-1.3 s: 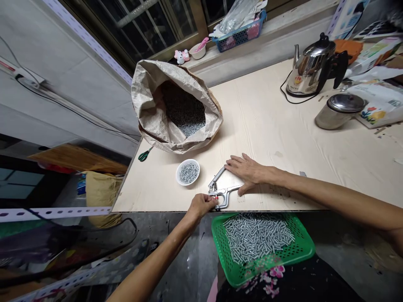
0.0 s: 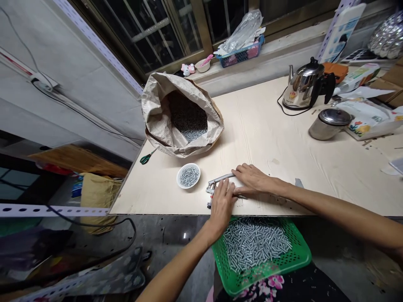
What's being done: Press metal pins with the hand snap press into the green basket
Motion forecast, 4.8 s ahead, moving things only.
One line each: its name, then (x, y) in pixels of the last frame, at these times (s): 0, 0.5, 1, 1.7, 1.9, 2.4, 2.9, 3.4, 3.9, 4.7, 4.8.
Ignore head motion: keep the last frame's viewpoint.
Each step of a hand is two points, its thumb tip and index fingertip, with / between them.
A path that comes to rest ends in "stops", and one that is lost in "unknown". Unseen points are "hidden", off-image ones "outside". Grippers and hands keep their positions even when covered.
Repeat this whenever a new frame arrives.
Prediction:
small metal pin: hidden hidden hidden hidden hidden (194, 178) (208, 194) (203, 195) (201, 195) (209, 200) (209, 202)
left hand: (233, 194)/(234, 184) (224, 195)/(224, 191) (207, 194)/(207, 201) (186, 179)/(188, 182) (186, 178)/(188, 180) (193, 180)/(196, 179) (206, 195)/(209, 195) (202, 196)/(203, 197) (202, 194)/(202, 196) (210, 201)/(208, 205) (211, 202)/(208, 206)
right hand: (234, 190)/(234, 177) (236, 168)/(236, 173) (237, 168)/(236, 173) (237, 169)/(236, 174) (237, 169)/(236, 174) (236, 169)/(235, 172) (225, 195)/(227, 194) stops

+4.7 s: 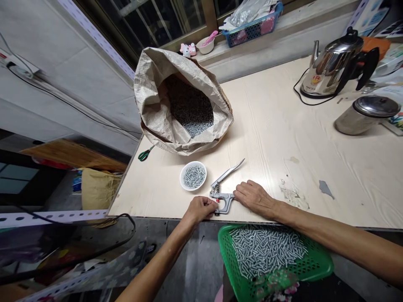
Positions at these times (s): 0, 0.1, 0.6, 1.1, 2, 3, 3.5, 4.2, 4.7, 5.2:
silver hand snap press: (225, 192) (225, 193) (225, 194) (226, 195) (231, 191) (225, 198) (236, 199) stops
left hand: (219, 205)/(216, 209) (220, 206)/(216, 210) (220, 208)/(217, 211) (218, 206)/(216, 214) (238, 194)/(237, 191) (213, 207)/(212, 212) (222, 210)/(223, 206) (239, 227)/(235, 231) (192, 201)/(199, 201) (182, 174)/(180, 174)
right hand: (236, 194)/(238, 198) (235, 195)/(239, 198) (242, 205)/(230, 174) (241, 201)/(232, 180) (243, 191)/(244, 189) (245, 188)/(239, 175) (253, 185)/(244, 178) unknown

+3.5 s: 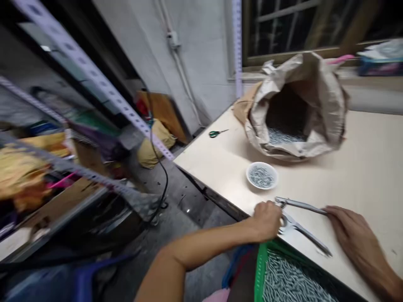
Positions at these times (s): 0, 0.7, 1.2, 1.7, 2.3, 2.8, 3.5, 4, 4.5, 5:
silver hand snap press: (296, 221) (296, 220) (297, 220) (297, 221) (297, 220) (302, 216) (306, 216) (304, 215) (300, 217) (305, 218)
small metal pin: hidden hidden hidden hidden (250, 161) (288, 198) (289, 217) (289, 221) (288, 223) (291, 224)
left hand: (276, 220)/(276, 217) (302, 249)/(296, 249) (264, 193)/(266, 196) (250, 165)/(246, 163) (249, 161)/(248, 165) (290, 199)/(284, 200) (293, 218)/(286, 220) (293, 225)/(286, 227) (292, 226)/(281, 227) (297, 229)/(284, 227)

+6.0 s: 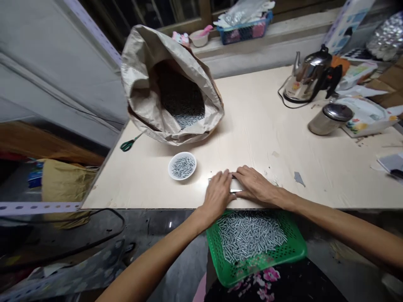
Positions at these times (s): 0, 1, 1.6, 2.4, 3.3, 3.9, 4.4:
silver hand snap press: (228, 185) (217, 173) stops
small metal pin: (214, 194) (209, 184) hidden hidden hidden hidden hidden
small metal pin: hidden hidden hidden hidden hidden (179, 169) (203, 185)
left hand: (236, 196)/(234, 178) (212, 185)/(211, 180) (217, 182)/(216, 186) (224, 191)/(221, 194) (175, 173)/(178, 171) (180, 170)/(181, 170) (203, 189)/(205, 188)
right hand: (238, 192)/(235, 181) (240, 180)/(234, 171) (236, 172)/(229, 169) (232, 173)/(232, 173) (232, 172)/(232, 173) (231, 171)/(232, 172) (231, 173)/(228, 169)

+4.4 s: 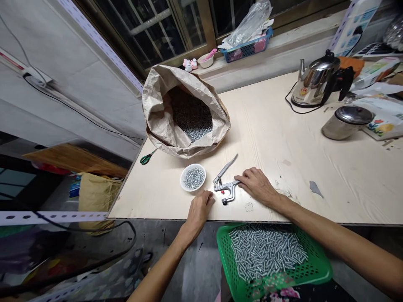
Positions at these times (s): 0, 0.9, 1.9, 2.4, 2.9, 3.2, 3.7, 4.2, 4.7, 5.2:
small metal pin: (212, 195) (216, 196) (210, 203) (219, 196) (222, 196) (222, 196) (221, 195) (223, 194) (220, 193) (223, 190)
left hand: (212, 199)/(214, 199) (217, 194)/(216, 194) (211, 201)/(212, 202) (220, 195)/(221, 198) (225, 194)/(223, 199) (227, 195)/(224, 199) (224, 194)/(223, 195) (227, 193)/(225, 195) (221, 193)/(219, 193) (224, 190)/(222, 191)
right hand: (239, 183)/(236, 179) (241, 181)/(238, 181) (202, 184)/(198, 179) (240, 182)/(240, 185) (242, 184)/(241, 188) (242, 184)/(241, 187) (244, 185)/(239, 184) (245, 185)/(241, 185) (246, 183)/(241, 183) (246, 182)/(241, 182)

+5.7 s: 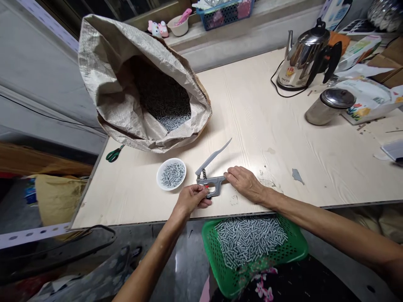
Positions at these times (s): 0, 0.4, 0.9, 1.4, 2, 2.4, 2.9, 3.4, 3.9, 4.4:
silver hand snap press: (213, 176) (214, 178) (215, 179) (216, 179) (221, 175) (221, 177) (214, 184) (212, 185) stops
left hand: (214, 188)/(208, 192) (214, 191)/(209, 194) (213, 193)/(212, 195) (211, 192)/(211, 195) (230, 182)/(228, 165) (230, 177)/(226, 179) (199, 194)/(200, 200) (204, 197)/(203, 199) (206, 218)/(208, 217) (174, 178)/(178, 176)
right hand: (229, 177)/(226, 180) (229, 177)/(227, 180) (227, 185)/(223, 170) (233, 185)/(220, 160) (235, 184)/(229, 168) (232, 173)/(235, 176) (230, 186)/(226, 178) (227, 186)/(227, 187) stops

